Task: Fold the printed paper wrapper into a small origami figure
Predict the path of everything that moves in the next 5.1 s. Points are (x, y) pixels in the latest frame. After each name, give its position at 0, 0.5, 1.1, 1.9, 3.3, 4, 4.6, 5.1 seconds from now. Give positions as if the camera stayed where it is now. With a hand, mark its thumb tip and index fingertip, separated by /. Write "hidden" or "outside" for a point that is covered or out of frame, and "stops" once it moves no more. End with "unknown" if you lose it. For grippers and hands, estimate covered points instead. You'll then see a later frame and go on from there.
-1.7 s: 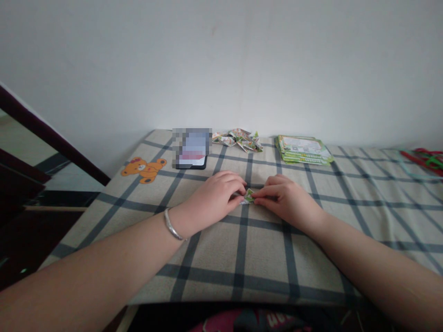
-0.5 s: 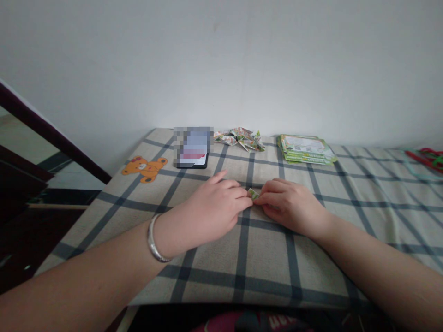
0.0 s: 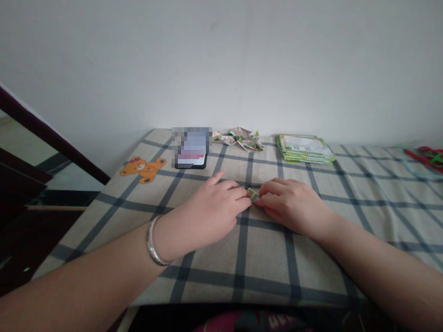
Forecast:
left hand: (237, 213)/(250, 207) (237, 213)/(250, 207) (237, 212)/(248, 206) (236, 201)/(238, 208) (247, 193)/(250, 194) (247, 192)/(252, 191) (252, 203)/(259, 191) (249, 199)/(257, 190)
right hand: (263, 203)/(261, 207) (270, 205)/(262, 207) (274, 205)/(265, 207) (263, 204)/(265, 204) (262, 203)/(256, 202) (259, 203)/(261, 201) (258, 201)/(259, 199) (262, 201)/(259, 197)

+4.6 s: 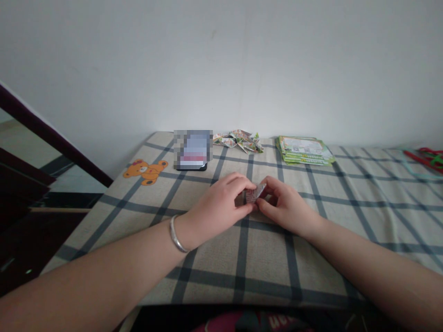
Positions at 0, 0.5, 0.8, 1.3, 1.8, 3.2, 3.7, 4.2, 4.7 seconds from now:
small folded green printed paper: (255, 194) (254, 193) (253, 194) (253, 193) (251, 197) stops
left hand: (251, 204)/(258, 192) (248, 200)/(256, 191) (248, 198)/(256, 191) (249, 196)/(252, 189) (246, 198)/(246, 192) (247, 205)/(253, 200) (245, 204)/(252, 204) (247, 202)/(249, 191) (249, 199)/(247, 195)
right hand: (258, 202)/(259, 200) (261, 202)/(258, 198) (262, 200)/(260, 197) (261, 194)/(258, 194) (260, 195)/(256, 196) (261, 201)/(255, 201) (254, 206)/(257, 200) (253, 207)/(256, 196) (251, 209)/(255, 205)

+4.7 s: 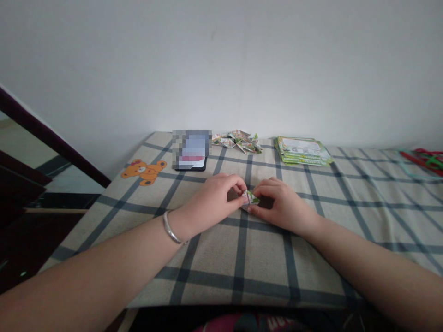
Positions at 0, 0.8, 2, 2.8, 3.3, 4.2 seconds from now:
left hand: (247, 198)/(245, 194) (247, 198)/(242, 200) (249, 195)/(245, 197) (247, 198)/(249, 202) (245, 201)/(247, 205) (239, 201)/(243, 205)
right hand: (249, 208)/(253, 204) (251, 201)/(253, 202) (254, 199)/(254, 199) (257, 202)/(255, 201) (256, 205)/(252, 207) (254, 204)/(253, 208)

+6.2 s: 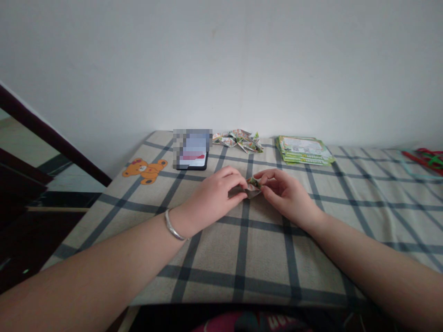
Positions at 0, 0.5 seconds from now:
right hand: (261, 188)/(262, 186) (266, 183)/(274, 183)

